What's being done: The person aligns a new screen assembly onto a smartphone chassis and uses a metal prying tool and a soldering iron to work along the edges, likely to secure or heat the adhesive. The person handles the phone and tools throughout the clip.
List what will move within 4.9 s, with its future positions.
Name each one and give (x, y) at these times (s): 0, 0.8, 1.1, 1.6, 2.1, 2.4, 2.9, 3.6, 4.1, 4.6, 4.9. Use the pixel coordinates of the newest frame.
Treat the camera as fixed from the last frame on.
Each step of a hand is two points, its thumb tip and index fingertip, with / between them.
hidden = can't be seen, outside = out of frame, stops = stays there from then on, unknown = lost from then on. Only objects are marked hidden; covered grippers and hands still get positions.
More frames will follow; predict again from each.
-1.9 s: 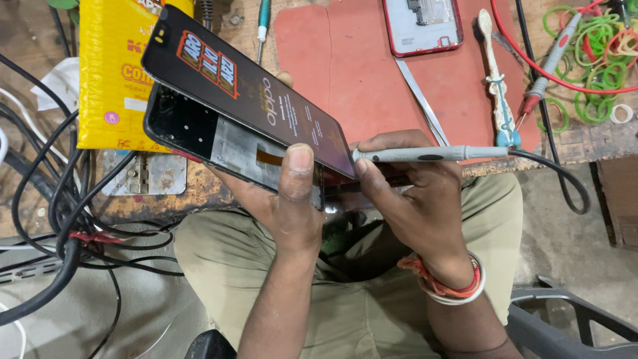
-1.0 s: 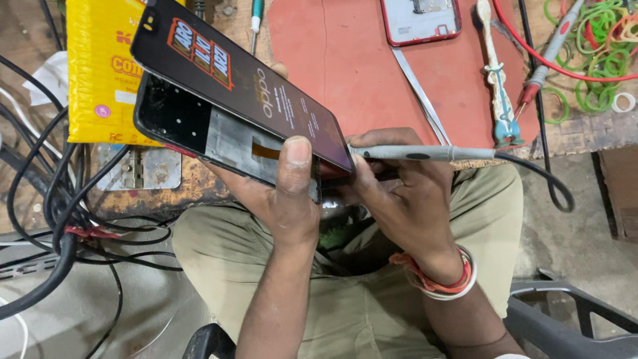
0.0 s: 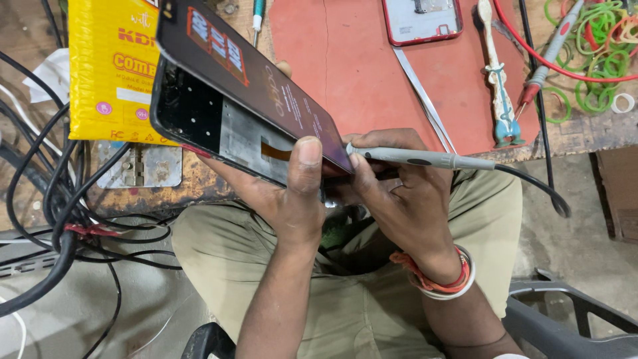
grey test probe with black tip and cable: (416, 158) (422, 171) (422, 179) (427, 186) (420, 220) (426, 217) (430, 218) (423, 218) (417, 216) stops
left hand: (310, 145)/(200, 109) (308, 140)/(201, 101) (307, 136)/(205, 102) (307, 141)/(210, 101) (307, 141)/(223, 116) (309, 144)/(234, 119) (310, 150)/(236, 124) (315, 150)/(241, 115) (319, 143)/(245, 98) (320, 145)/(253, 96) (318, 143)/(245, 104)
right hand: (353, 158)/(360, 139) (355, 171)/(359, 153) (356, 168)/(365, 151) (360, 173)/(369, 158) (356, 182)/(369, 171) (359, 182)/(372, 171) (359, 182)/(373, 171) (355, 181)/(370, 168) (350, 180)/(366, 166) (352, 181)/(366, 168) (348, 177)/(362, 164)

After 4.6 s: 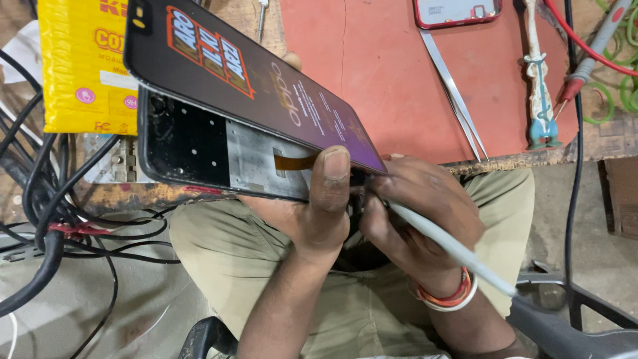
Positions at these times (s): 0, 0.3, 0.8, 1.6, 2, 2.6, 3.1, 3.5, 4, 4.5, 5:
smartphone chassis with loose Oppo screen: (250, 97) (250, 94) (252, 87) (241, 87) (235, 85) (242, 87) (242, 88) (243, 87) (249, 89) (246, 89) (241, 89)
grey test probe with black tip and cable: (445, 240) (443, 240) (426, 225) (418, 235) (431, 216) (455, 209) (467, 209) (464, 204) (470, 211) (447, 269) (495, 236)
left hand: (339, 157)/(256, 91) (336, 153)/(246, 100) (334, 150)/(229, 110) (322, 146)/(208, 112) (320, 145)/(209, 110) (319, 147)/(222, 107) (322, 150)/(225, 106) (323, 154)/(227, 102) (323, 149)/(234, 101) (320, 153)/(236, 108) (315, 153)/(232, 107)
right hand: (370, 193)/(388, 180) (365, 188)/(383, 175) (362, 186)/(379, 168) (353, 183)/(371, 166) (366, 184)/(378, 161) (377, 181)/(387, 165) (386, 197)/(399, 184) (387, 192)/(397, 178) (382, 207)/(395, 184) (362, 230)/(369, 211) (388, 226)/(417, 203)

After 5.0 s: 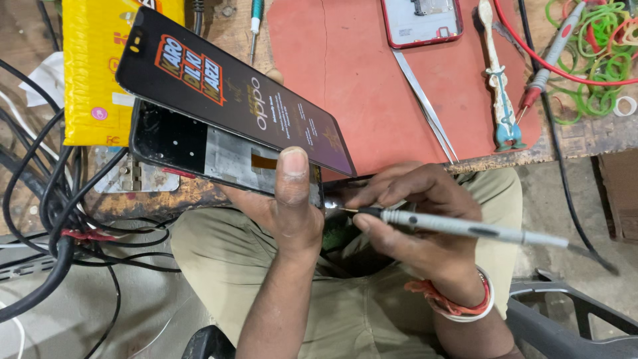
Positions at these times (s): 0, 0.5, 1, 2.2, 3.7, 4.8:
smartphone chassis with loose Oppo screen: (234, 106) (234, 108) (237, 108) (247, 108) (251, 112) (243, 111)
grey test probe with black tip and cable: (457, 226) (505, 181) (524, 179) (433, 193) stops
left hand: (296, 157)/(228, 122) (295, 159)/(228, 119) (295, 162)/(225, 122) (309, 160)/(241, 109) (313, 166)/(242, 126) (307, 164)/(245, 126)
right hand: (364, 221)/(388, 199) (413, 170)/(446, 159) (426, 170)/(460, 157) (342, 182)/(362, 171) (342, 193)/(371, 176) (339, 192)/(364, 179)

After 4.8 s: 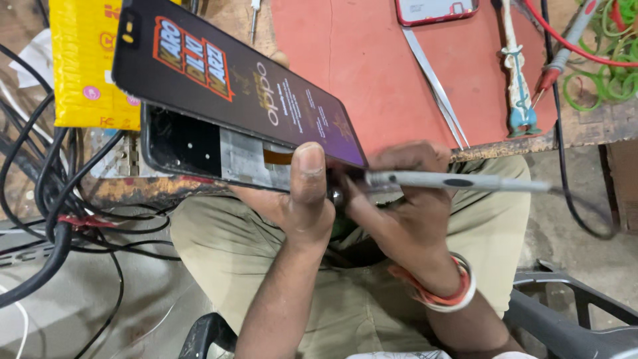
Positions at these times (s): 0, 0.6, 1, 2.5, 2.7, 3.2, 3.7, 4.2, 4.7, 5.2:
smartphone chassis with loose Oppo screen: (240, 92) (239, 94) (233, 94) (231, 87) (230, 86) (226, 86) (235, 89) (233, 88) (223, 90) (223, 91)
grey test probe with black tip and cable: (447, 181) (452, 183) (445, 190) (424, 181) (422, 180) (418, 166) (437, 147) (423, 155) (432, 167) (444, 184)
left hand: (311, 150)/(243, 108) (313, 154)/(238, 114) (307, 153)/(236, 112) (309, 146)/(229, 83) (307, 142)/(223, 87) (302, 142)/(202, 94) (306, 143)/(191, 104) (308, 140)/(192, 95) (298, 147)/(203, 114) (299, 149)/(214, 108)
right hand: (343, 180)/(370, 166) (346, 191)/(378, 172) (339, 187)/(372, 173) (334, 158)/(363, 147) (336, 157)/(361, 147) (327, 154)/(359, 139) (334, 166)/(354, 145) (338, 158)/(356, 136) (333, 169)/(354, 149) (343, 186)/(360, 165)

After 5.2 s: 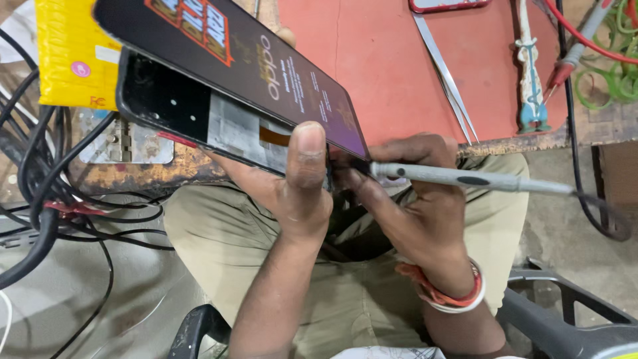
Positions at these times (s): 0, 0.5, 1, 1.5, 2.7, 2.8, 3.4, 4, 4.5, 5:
smartphone chassis with loose Oppo screen: (232, 70) (241, 70) (225, 166) (212, 155) (211, 147) (210, 148) (195, 149) (207, 108) (210, 84) (216, 84)
grey test probe with black tip and cable: (461, 178) (466, 190) (435, 203) (423, 215) (419, 214) (418, 214) (412, 209) (410, 200) (401, 197) (422, 199)
left hand: (312, 136)/(221, 89) (317, 138)/(238, 99) (345, 179)/(331, 134) (308, 162)/(258, 114) (320, 155)/(213, 110) (319, 154)/(218, 109) (313, 181)/(303, 140) (294, 151)/(244, 100) (280, 130)/(234, 104) (269, 137)/(261, 93)
right hand: (354, 177)/(372, 155) (380, 174)/(412, 157) (395, 179)/(411, 163) (384, 193)/(401, 185) (381, 198)/(398, 184) (377, 196)/(392, 183) (367, 196)/(379, 170) (364, 185)/(377, 159) (367, 184)/(376, 159) (387, 184)/(391, 155)

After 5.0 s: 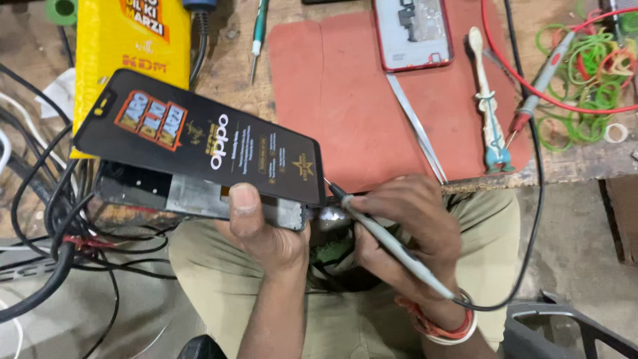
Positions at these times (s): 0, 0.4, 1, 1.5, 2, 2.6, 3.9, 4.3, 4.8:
smartphone chassis with loose Oppo screen: (204, 149) (218, 141) (234, 136) (240, 135) (245, 140) (228, 142) (234, 138) (233, 139) (218, 135)
grey test probe with black tip and cable: (392, 244) (424, 222) (412, 217) (412, 212) (422, 225) (459, 221) (476, 255) (493, 255) (464, 254)
left hand: (248, 193)/(247, 150) (272, 191)/(229, 146) (285, 193)/(248, 147) (293, 191)/(249, 144) (299, 196)/(249, 151) (281, 196)/(234, 142) (281, 199)/(230, 150) (282, 200)/(229, 152) (215, 171)/(232, 108)
right hand: (361, 229)/(362, 203) (366, 226)/(370, 215) (352, 207)/(358, 193) (354, 209)/(358, 192) (358, 232)/(376, 214) (396, 219)/(397, 201) (425, 231)/(443, 236) (434, 222)/(452, 231) (389, 211)/(406, 202)

